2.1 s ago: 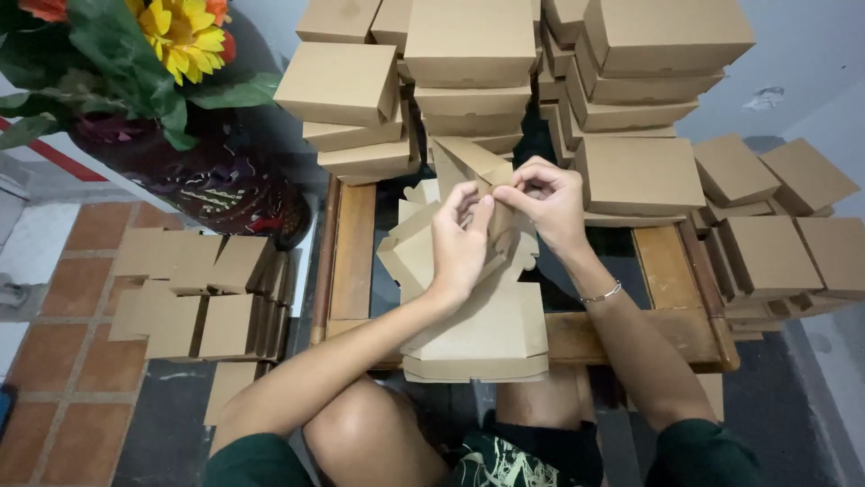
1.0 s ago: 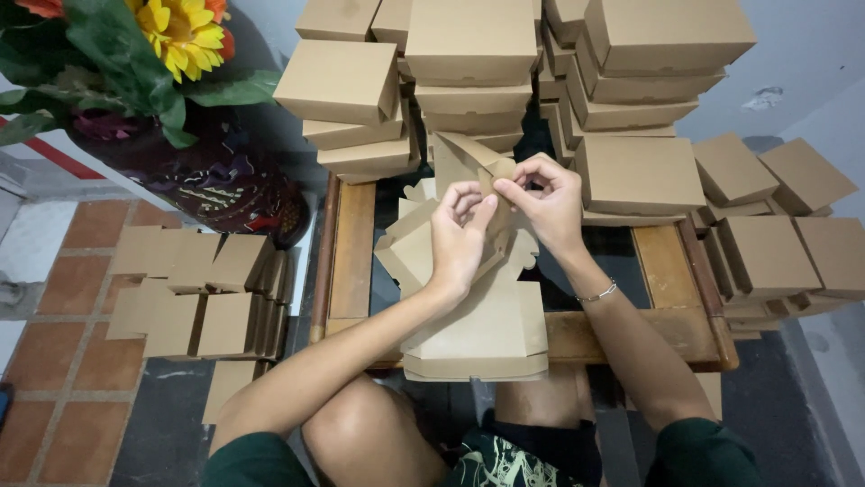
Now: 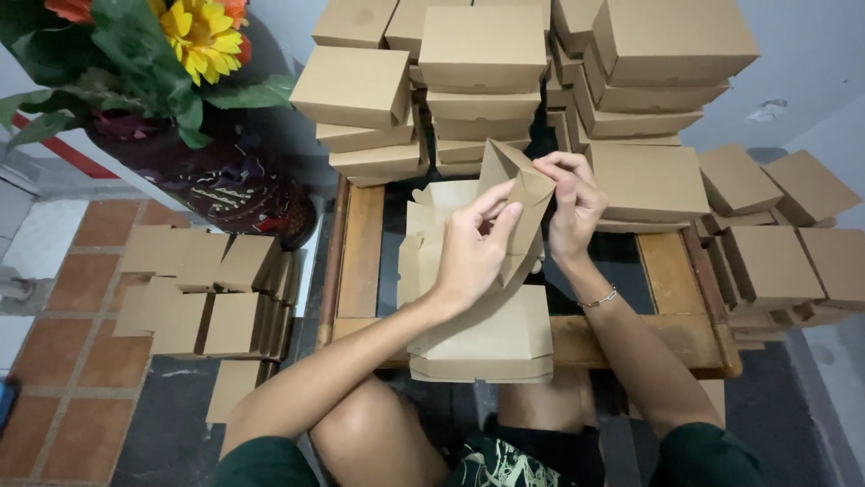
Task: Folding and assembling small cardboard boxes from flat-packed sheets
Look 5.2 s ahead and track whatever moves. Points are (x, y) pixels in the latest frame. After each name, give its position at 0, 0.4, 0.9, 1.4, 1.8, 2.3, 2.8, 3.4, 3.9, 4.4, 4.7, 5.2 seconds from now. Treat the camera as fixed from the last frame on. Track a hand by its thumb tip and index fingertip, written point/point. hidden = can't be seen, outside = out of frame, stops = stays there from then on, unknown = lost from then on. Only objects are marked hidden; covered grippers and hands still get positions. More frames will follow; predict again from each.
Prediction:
partly folded brown cardboard box: (506, 210) (493, 221) (474, 228) (474, 233) (476, 222) (458, 217) (457, 212) (452, 188) (455, 178) (458, 181) (453, 175) (458, 172)
left hand: (514, 209)/(524, 179) (507, 204)/(523, 179) (509, 215)/(524, 193) (508, 216)/(528, 198) (495, 200)/(509, 180) (482, 179)/(495, 179) (481, 191)/(495, 193) (466, 187)/(425, 150) (498, 199)/(513, 207) (494, 200)/(509, 210) (494, 210)/(513, 232) (495, 200)/(515, 218)
right hand: (561, 177)/(534, 162) (537, 184)/(529, 170) (528, 186)/(525, 179) (512, 192)/(511, 182) (520, 181)/(518, 168) (497, 213)/(496, 179) (502, 211)/(497, 176) (492, 217)/(499, 184) (508, 206)/(524, 175) (506, 200)/(516, 176) (506, 196)/(521, 177) (506, 192)/(526, 183)

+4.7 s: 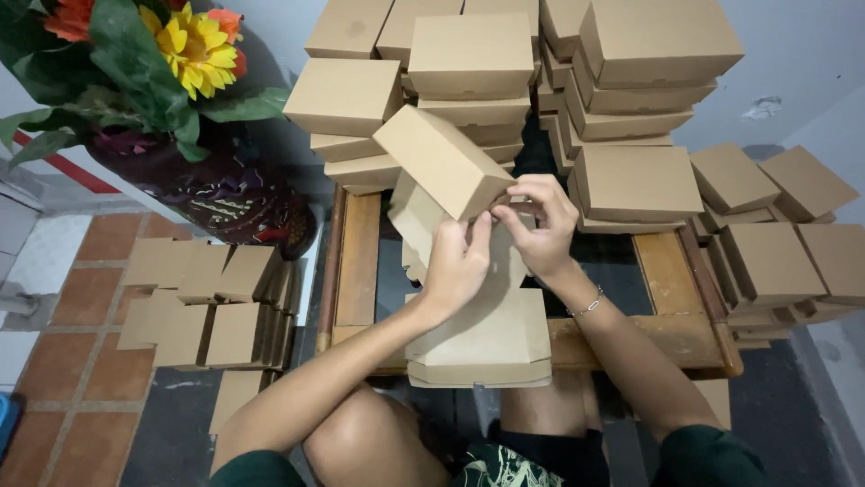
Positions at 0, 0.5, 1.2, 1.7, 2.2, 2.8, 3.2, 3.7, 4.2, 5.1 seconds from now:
partly folded brown cardboard box: (443, 181) (449, 178) (449, 178) (450, 176) (452, 173) (452, 177) (459, 197) (450, 193) (445, 187) (450, 197)
left hand: (485, 214)/(504, 236) (485, 204)/(506, 222) (477, 200)/(499, 213) (473, 202)/(493, 209) (472, 206)/(489, 204) (477, 206)/(491, 200) (471, 197)/(490, 214) (484, 203)/(496, 195) (489, 218)/(495, 199) (470, 204)/(488, 199)

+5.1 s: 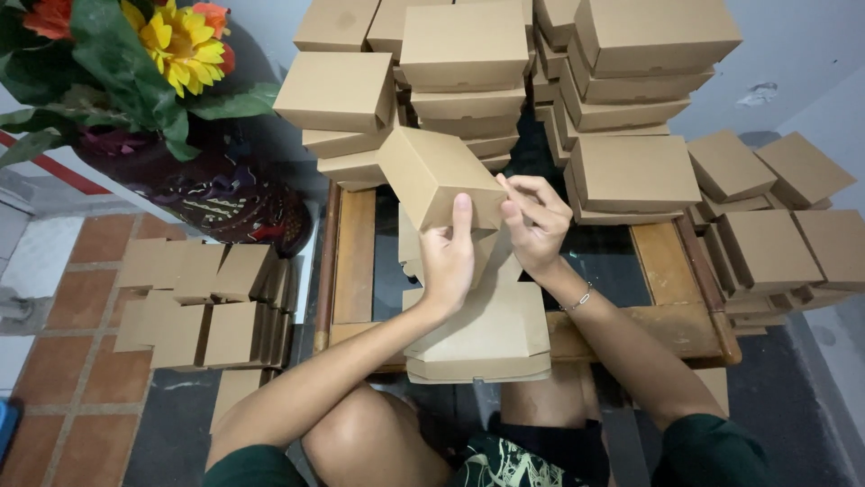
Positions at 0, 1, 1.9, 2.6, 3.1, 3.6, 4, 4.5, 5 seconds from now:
partly folded brown cardboard box: (442, 193) (438, 187) (431, 181) (446, 185) (451, 186) (454, 201) (467, 216) (455, 219) (450, 221)
left hand: (462, 200)/(481, 195) (467, 200)/(478, 197) (496, 220)/(493, 200) (483, 210)/(503, 221) (520, 220)/(506, 209) (503, 240)/(499, 242) (486, 262)/(499, 231) (481, 228)/(494, 231) (495, 211)/(505, 204)
right hand: (501, 197)/(498, 177) (491, 199)/(499, 180) (499, 196)/(498, 193) (498, 202)/(509, 217) (520, 197)/(519, 222) (564, 177)/(528, 197) (567, 167)/(532, 168) (495, 183)/(499, 165) (489, 195)/(490, 178)

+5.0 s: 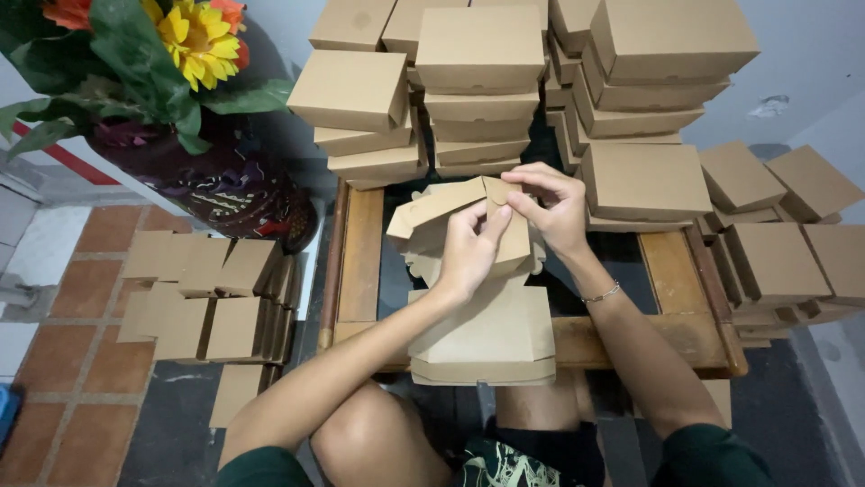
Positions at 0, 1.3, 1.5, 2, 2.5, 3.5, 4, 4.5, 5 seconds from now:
partly folded brown cardboard box: (462, 221) (433, 217) (425, 217) (418, 220) (437, 215) (443, 214) (447, 213) stops
left hand: (508, 211)/(518, 205) (473, 251)/(484, 235) (468, 249)/(481, 231) (464, 245)/(478, 224) (500, 223)/(507, 220) (492, 209)/(489, 211) stops
right hand: (502, 195)/(504, 179) (510, 200)/(515, 194) (505, 217)/(501, 192) (492, 219)/(502, 195) (495, 203)/(511, 199) (490, 207)/(502, 197) (493, 203)/(505, 195) (495, 200)/(509, 194) (499, 198)/(511, 194)

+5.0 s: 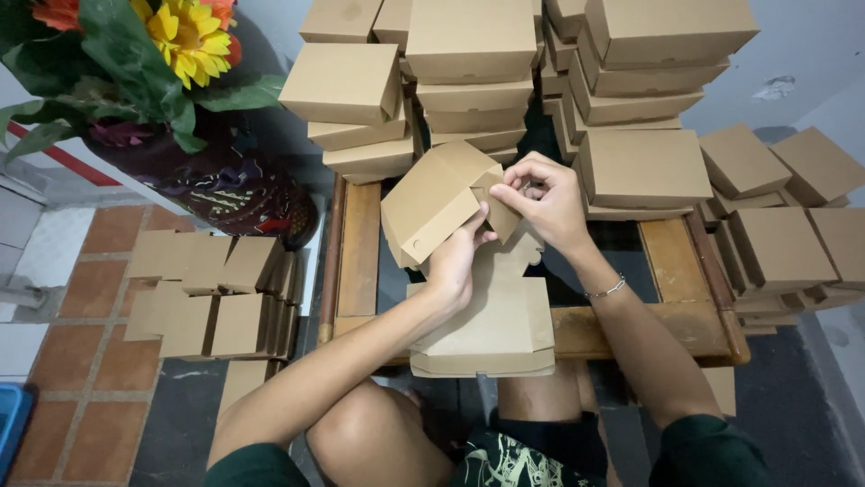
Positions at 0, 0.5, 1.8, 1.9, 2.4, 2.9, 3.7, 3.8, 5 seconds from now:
partly folded brown cardboard box: (443, 206) (448, 205) (457, 214) (457, 213) (459, 216) (455, 211) (454, 207) (451, 204) (432, 197)
left hand: (490, 204)/(483, 206) (495, 207)/(489, 207) (483, 204)/(495, 201) (482, 207)/(495, 203) (486, 209)/(494, 202) (490, 220)/(484, 193) (493, 219)/(489, 189) (487, 219)/(485, 190) (479, 223)/(471, 193)

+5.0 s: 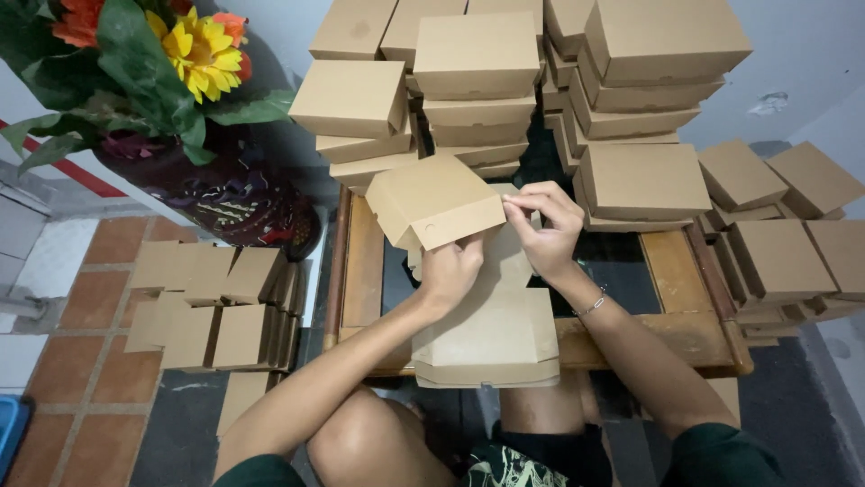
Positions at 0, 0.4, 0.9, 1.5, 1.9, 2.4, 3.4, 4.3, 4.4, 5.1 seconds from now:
partly folded brown cardboard box: (435, 207) (438, 208) (423, 205) (436, 195) (424, 219) (457, 231) (449, 227) (454, 217) (452, 214) (434, 223)
left hand: (480, 232)/(473, 203) (482, 231)/(477, 210) (468, 233)/(459, 214) (489, 249)/(488, 238) (494, 239)/(483, 238) (508, 248)/(504, 248) (490, 238)/(481, 241) (497, 198)/(495, 193) (494, 195)/(492, 191) (493, 203)/(494, 201)
right hand: (504, 198)/(506, 197) (505, 198)/(507, 196) (497, 198)/(500, 198) (486, 208)/(498, 217) (512, 181)/(510, 181) (518, 180)/(505, 176) (503, 202)/(491, 187) (502, 193)/(512, 188) (501, 194)/(513, 189) (494, 200)/(497, 188)

